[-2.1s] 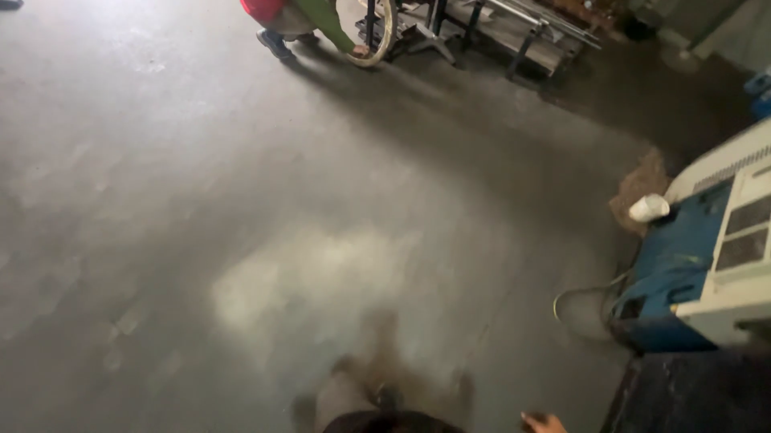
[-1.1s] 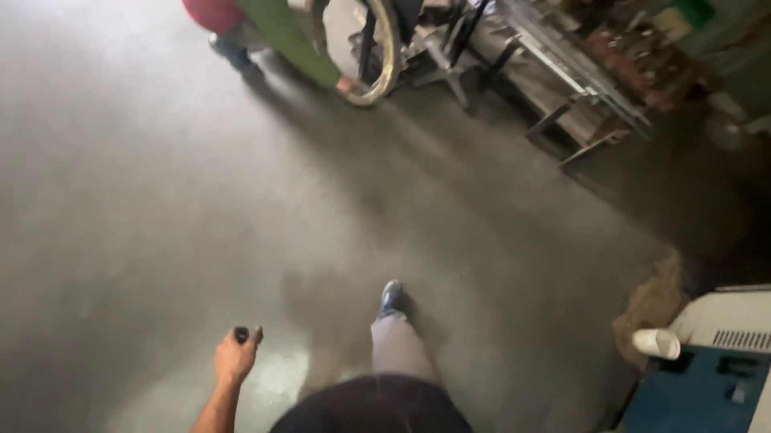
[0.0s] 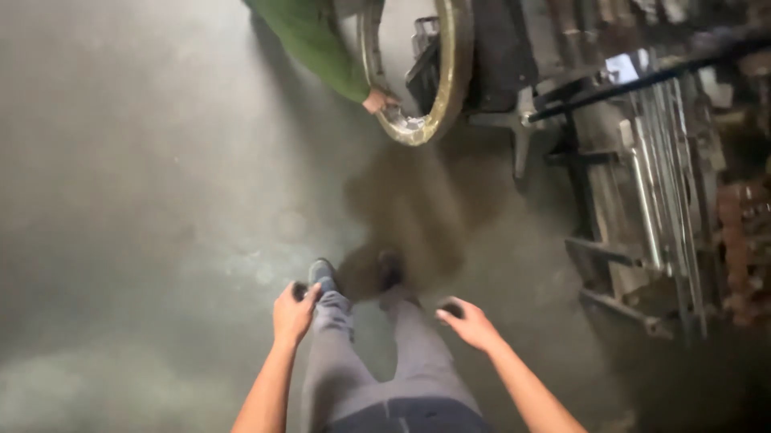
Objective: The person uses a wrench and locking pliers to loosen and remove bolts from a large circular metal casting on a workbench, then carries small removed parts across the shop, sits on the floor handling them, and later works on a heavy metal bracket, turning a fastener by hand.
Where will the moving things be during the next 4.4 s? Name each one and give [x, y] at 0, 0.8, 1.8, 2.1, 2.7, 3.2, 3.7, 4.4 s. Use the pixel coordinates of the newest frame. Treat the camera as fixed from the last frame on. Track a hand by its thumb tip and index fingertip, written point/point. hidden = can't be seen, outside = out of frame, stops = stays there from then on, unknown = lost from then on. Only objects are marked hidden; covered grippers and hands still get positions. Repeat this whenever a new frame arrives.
small steel nut: [299, 291] hidden [230, 300] [237, 300] [229, 281] [239, 273] stops
left hand: [317, 286]/[306, 292] [227, 330]/[235, 321] [231, 294]/[234, 284] [238, 301]/[243, 285] [230, 282]/[235, 272] [239, 273]/[244, 263] [243, 270]/[249, 260] [239, 273]/[240, 264]
right hand: [439, 317]/[439, 313] [225, 362]/[205, 326] [217, 331]/[231, 283] [221, 336]/[232, 288] [223, 320]/[228, 272] [228, 308]/[237, 261] [222, 303]/[240, 260] [222, 306]/[233, 259]

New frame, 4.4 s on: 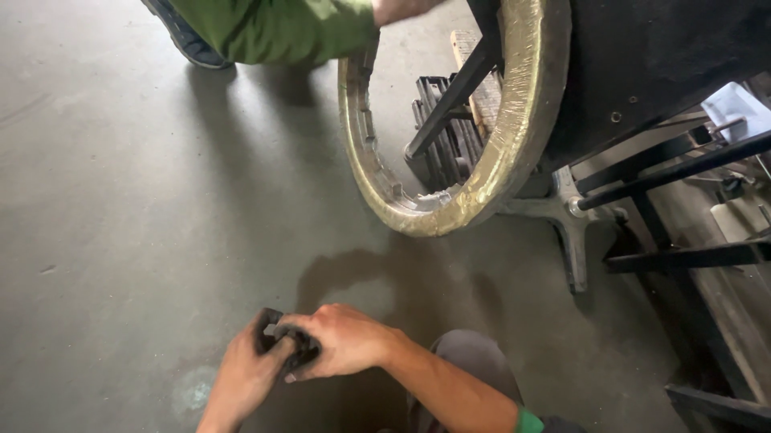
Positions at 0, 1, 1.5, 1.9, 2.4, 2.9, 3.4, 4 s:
small steel nut: [287, 340] [265, 341] [272, 340] [264, 327] [264, 314] [276, 318] [281, 302] [292, 266]
left hand: [286, 341]/[281, 330] [269, 340]/[266, 331] [274, 341]/[269, 332] [265, 328]/[261, 320] [263, 314]/[258, 309] [275, 318]/[268, 309] [277, 306]/[275, 292] [296, 263]/[287, 265]
right hand: [292, 383]/[279, 328] [277, 384]/[263, 333] [286, 380]/[267, 329] [277, 369]/[254, 319] [274, 354]/[255, 303] [284, 357]/[269, 308] [293, 338]/[288, 291] [296, 293]/[309, 254]

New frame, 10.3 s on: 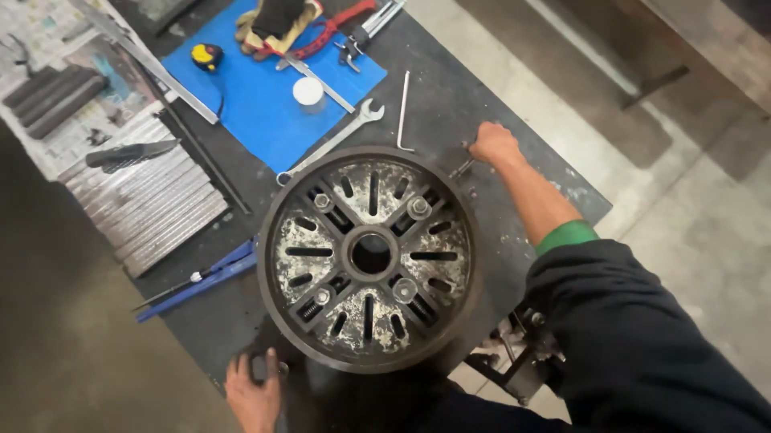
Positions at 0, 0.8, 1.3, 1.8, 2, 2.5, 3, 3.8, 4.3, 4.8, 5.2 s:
large round slotted metal chuck: [369, 257] [364, 286] [377, 302] [377, 295] [374, 291] [352, 307] [336, 277] [329, 285] [457, 139] [442, 98] [401, 152]
T-handle chuck key: [467, 162] [500, 211] [476, 268] stops
small steel nut: [281, 369] outside stops
left hand: [275, 350]/[257, 346] [280, 333]/[263, 329] [285, 322]/[283, 316] [294, 343]/[300, 341] [282, 363]/[254, 333] [238, 390]/[264, 354] [235, 359]/[263, 352] [182, 333]/[240, 305] [312, 128]/[412, 32] [360, 46]/outside [318, 74]/outside
right hand: [468, 148]/[482, 141] [511, 185]/[524, 186] [441, 223]/[465, 216] [468, 251]/[487, 238] [399, 399]/[414, 377] outside/[320, 403] [312, 379]/[307, 370] [303, 420]/[302, 404] [535, 186]/[456, 113] [611, 155]/[563, 133] [547, 224]/[491, 209]

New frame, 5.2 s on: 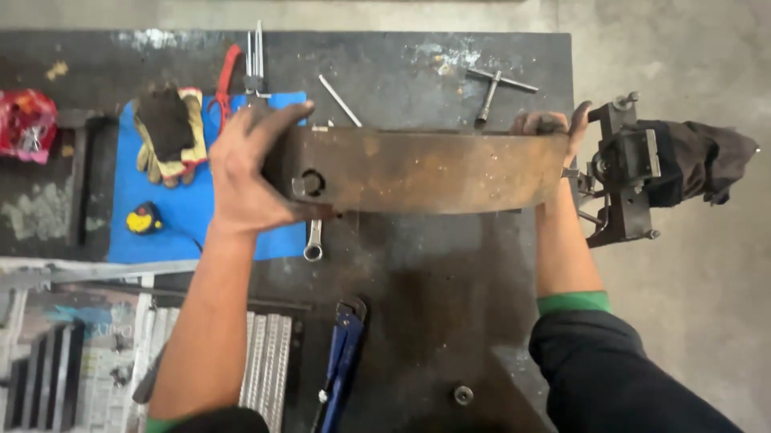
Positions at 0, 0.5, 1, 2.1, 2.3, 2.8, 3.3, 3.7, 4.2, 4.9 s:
large round slotted metal chuck: [422, 171] [468, 114] [415, 139] [549, 209] [527, 224] [555, 293] [519, 316] [568, 299] [549, 275] [578, 279]
left hand: [331, 206]/[305, 111] [437, 178]/[368, 66] [397, 222]/[312, 141] [482, 239]/[517, 105] [462, 192]/[567, 89] [519, 330]/[680, 268] outside/[597, 395] [693, 264]/[637, 120] [614, 364]/[593, 171] [509, 408]/[500, 247]
right hand: [590, 110]/[527, 137] [565, 19]/[535, 72] outside/[493, 52] [692, 248]/[647, 270] [656, 262]/[628, 271] [548, 322]/[555, 270] outside/[545, 340] [541, 411]/[585, 312] [502, 382]/[569, 329] [659, 241]/[663, 161]

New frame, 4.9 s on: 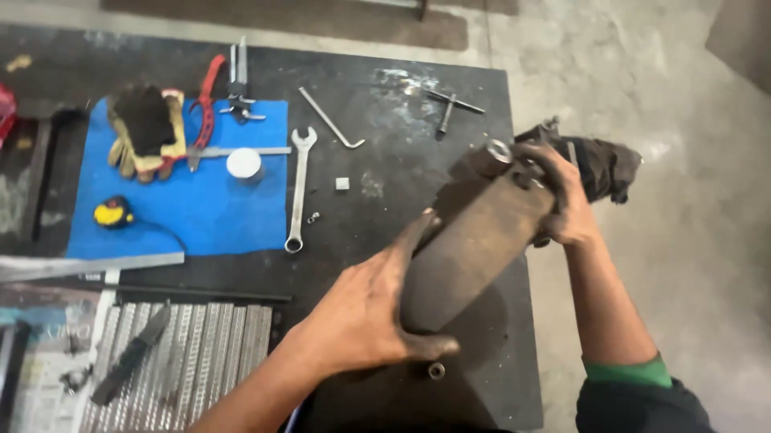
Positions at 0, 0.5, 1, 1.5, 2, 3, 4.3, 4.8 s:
large round slotted metal chuck: [476, 247] [427, 287] [356, 247] [376, 259] stops
small steel nut: [436, 370] [436, 370] [436, 370] [418, 347] [366, 417] [333, 307] [325, 298] [327, 307]
left hand: [438, 344]/[415, 209] [260, 353]/[254, 313] [260, 374]/[251, 312] [252, 367]/[226, 344] outside/[330, 426] [299, 311]/[302, 287] [297, 316]/[281, 295] [296, 332]/[289, 307]
right hand: [525, 210]/[518, 153] [592, 194]/[535, 140] [522, 250]/[520, 214] [412, 363]/[406, 335] outside/[334, 403] [333, 279]/[312, 255] [314, 292]/[297, 281] [314, 300]/[294, 292]

